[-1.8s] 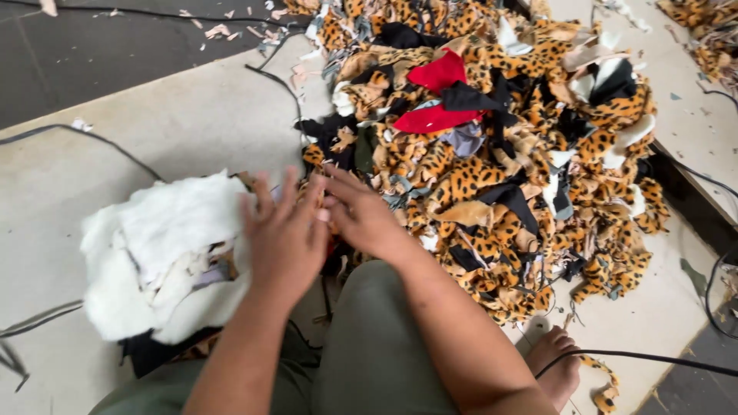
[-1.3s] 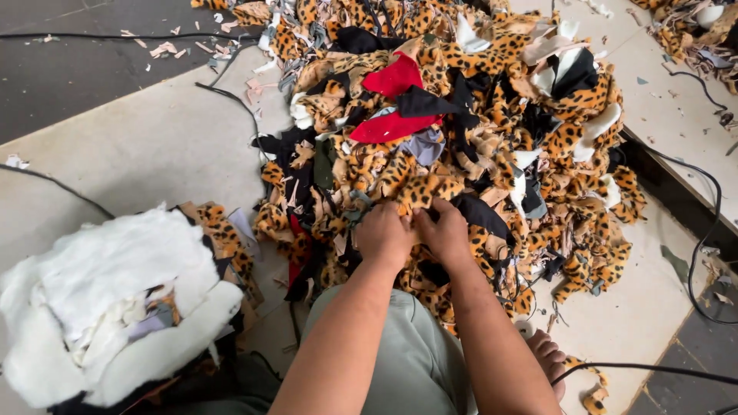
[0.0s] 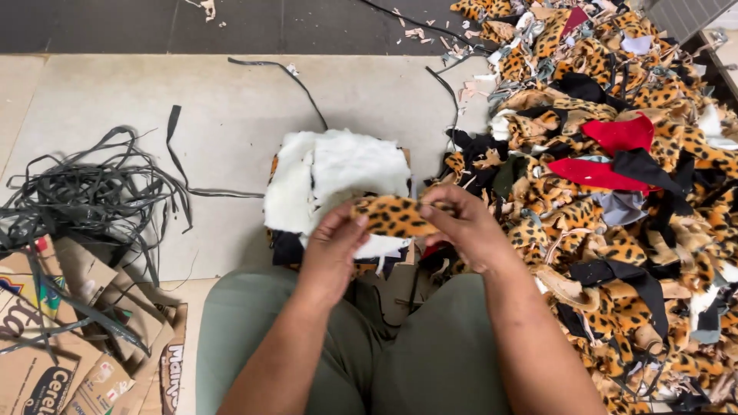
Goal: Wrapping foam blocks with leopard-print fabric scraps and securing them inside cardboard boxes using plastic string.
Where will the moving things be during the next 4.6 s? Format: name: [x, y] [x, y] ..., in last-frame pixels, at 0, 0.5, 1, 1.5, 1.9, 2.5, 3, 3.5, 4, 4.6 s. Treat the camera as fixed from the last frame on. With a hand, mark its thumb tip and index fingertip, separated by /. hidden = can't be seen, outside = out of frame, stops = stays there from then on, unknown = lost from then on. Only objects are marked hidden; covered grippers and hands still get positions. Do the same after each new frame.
long leopard-print fabric scrap: [392, 216] [349, 199] [349, 193] [340, 200] [338, 196] [356, 208] [346, 201] stops
small leopard-print fabric scrap: hidden hidden hidden hidden hidden hidden [524, 227] [491, 224] [303, 228] [312, 223]
left hand: [363, 219]/[361, 204] [305, 212]/[317, 190] [346, 190]/[346, 164] [331, 189]/[312, 188] [328, 167]/[329, 141] [352, 181]/[348, 151] [520, 249]/[511, 226] [471, 235]/[464, 226] [271, 239]/[294, 226] [308, 252]/[316, 225]
right hand: [422, 208]/[423, 201] [403, 184]/[404, 175] [354, 203]/[351, 171] [355, 200]/[352, 170] [350, 188]/[347, 155] [365, 208]/[366, 169] [540, 241]/[529, 220] [503, 208]/[496, 210] [341, 238]/[329, 231] [376, 243]/[345, 223]

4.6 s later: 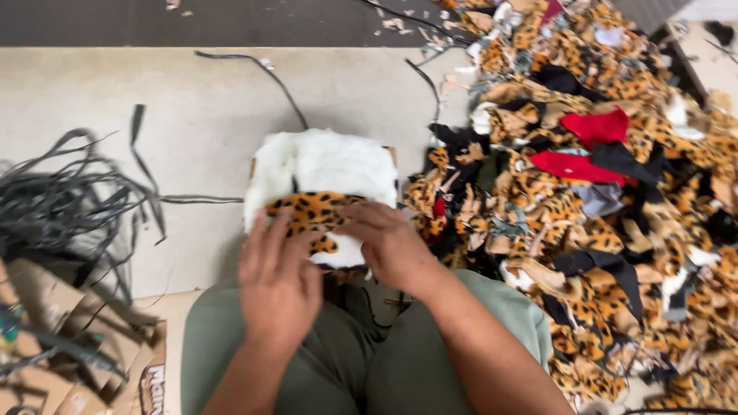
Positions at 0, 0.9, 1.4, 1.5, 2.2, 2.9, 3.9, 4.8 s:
small leopard-print fabric scrap: [307, 234] [324, 232] stops
pale leopard-print fabric scrap: hidden [574, 202] [594, 184] [585, 186] [543, 218] [395, 179] [388, 169] [388, 169]
wide leopard-print fabric scrap: hidden hidden hidden hidden hidden [520, 239] [493, 236] [438, 240]
left hand: [304, 262]/[311, 234] [539, 206]/[550, 186] [528, 206]/[541, 189] [534, 201]/[545, 183] [517, 231]/[513, 219] [379, 129]/[397, 135] [479, 193]/[478, 188] [402, 256]/[401, 237]
right hand: [374, 248]/[340, 229] [602, 200]/[594, 197] [614, 194]/[622, 183] [625, 192]/[623, 185] [546, 206]/[552, 199] [386, 249]/[371, 224] [503, 210]/[503, 200] [467, 225]/[462, 207]

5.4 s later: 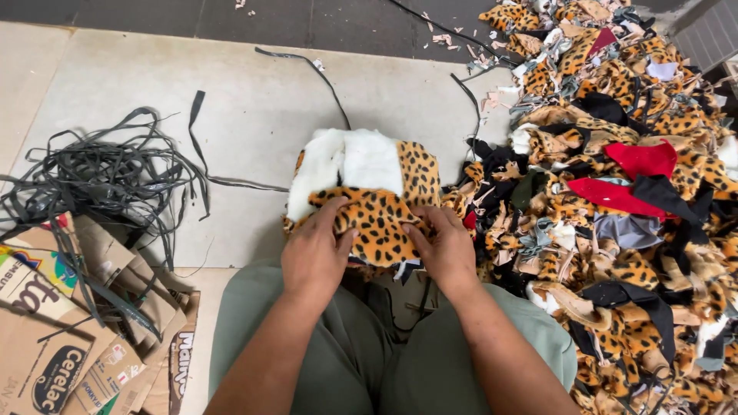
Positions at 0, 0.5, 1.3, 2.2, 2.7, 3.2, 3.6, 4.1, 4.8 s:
tapered leopard-print fabric scrap: hidden hidden [454, 217] [409, 221] [339, 169] [325, 173] [323, 168] [328, 151] [346, 153]
left hand: [352, 229]/[339, 198] [380, 249]/[379, 213] [468, 227]/[457, 219] [389, 215]/[395, 197] [319, 198]/[304, 204] [309, 208]/[295, 179] [321, 219]/[328, 194] [354, 171]/[363, 144] [376, 187]/[371, 159]
right hand: [407, 226]/[417, 209] [405, 249]/[399, 233] [460, 233]/[458, 225] [436, 203]/[424, 195] [339, 150]/[337, 122] [323, 146]/[312, 122] [346, 152]/[344, 134] [380, 173]/[376, 145] [398, 206]/[400, 169]

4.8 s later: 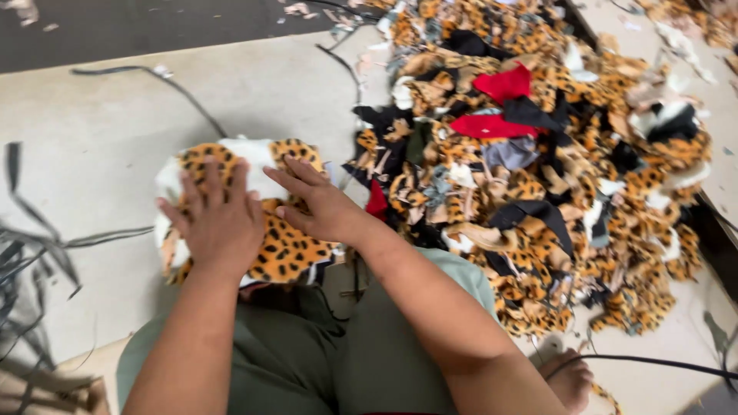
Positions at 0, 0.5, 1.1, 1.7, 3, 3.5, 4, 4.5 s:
tapered leopard-print fabric scrap: [210, 171] [205, 189] stops
oblong leopard-print fabric scrap: hidden [519, 181] [545, 160] [380, 237] [263, 259] [275, 239] [246, 260] [246, 260]
ragged leopard-print fabric strip: hidden hidden hidden hidden hidden hidden [488, 175] [492, 150]
left hand: [252, 197]/[239, 168] [488, 201]/[507, 183] [542, 162]/[521, 143] [345, 293]/[338, 273] [168, 283]/[145, 271] [288, 252]/[277, 236] [475, 203]/[481, 189] [475, 171]/[474, 150]
right hand: [279, 210]/[268, 172] [549, 180]/[543, 163] [579, 145]/[581, 145] [390, 209]/[401, 196] [285, 242]/[298, 231] [320, 232]/[317, 224] [501, 181]/[498, 173] [498, 142]/[501, 146]

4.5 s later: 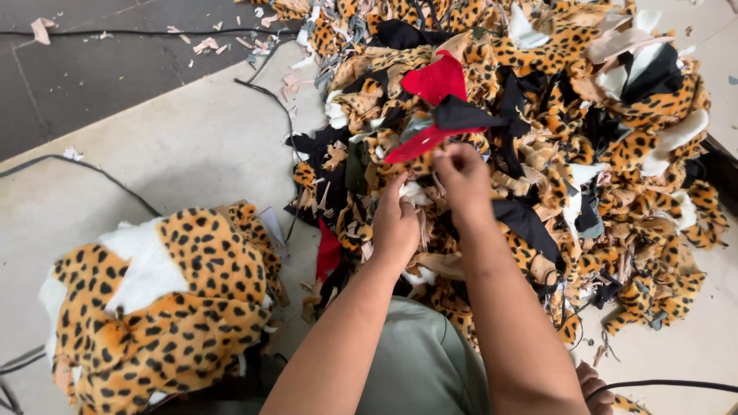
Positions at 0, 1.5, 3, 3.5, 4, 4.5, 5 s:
ragged leopard-print fabric strip: [429, 164] [383, 149] [266, 191] [57, 196] outside [23, 302] [72, 294]
left hand: [403, 198]/[403, 171] [366, 142]/[394, 145] [219, 127]/[298, 114] outside/[44, 50] outside outside/[19, 318] [52, 324]/[65, 304]
right hand: [434, 154]/[438, 156] [403, 206]/[402, 193] [364, 248]/[358, 238] [320, 230]/[316, 209] outside outside [0, 244]/[5, 266]

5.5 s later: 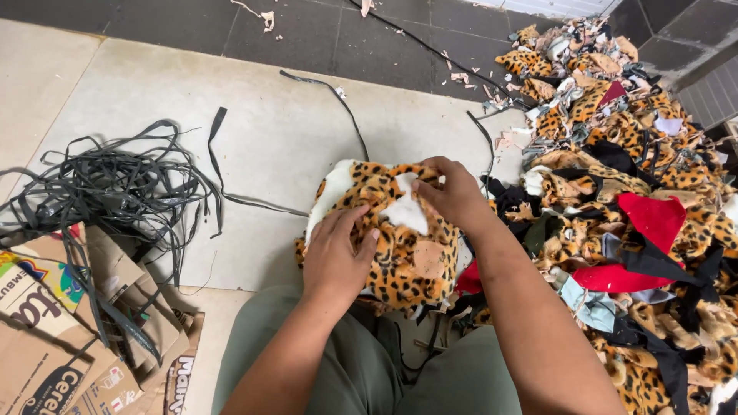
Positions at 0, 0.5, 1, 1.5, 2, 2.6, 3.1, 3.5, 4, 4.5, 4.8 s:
ragged leopard-print fabric strip: [398, 213] [405, 229] [409, 227] [404, 226] [395, 223] [397, 221] [396, 230] [389, 227] [409, 240] stops
left hand: [373, 227]/[364, 204] [383, 214]/[369, 214] [383, 210]/[369, 215] [346, 212]/[356, 211] [382, 259]/[367, 242] [373, 262]/[365, 253] [370, 237]/[381, 213] [388, 224]/[375, 203] [405, 222]/[384, 194] [575, 263]/[568, 257] [563, 232]/[560, 242]
right hand: [414, 186]/[424, 171] [431, 217]/[440, 218] [438, 220]/[437, 220] [440, 223]/[439, 217] [429, 234]/[432, 223] [416, 218]/[415, 214] [438, 229]/[418, 193] [383, 233]/[384, 207] [432, 227]/[416, 198] [565, 263]/[561, 251] [575, 255]/[562, 253]

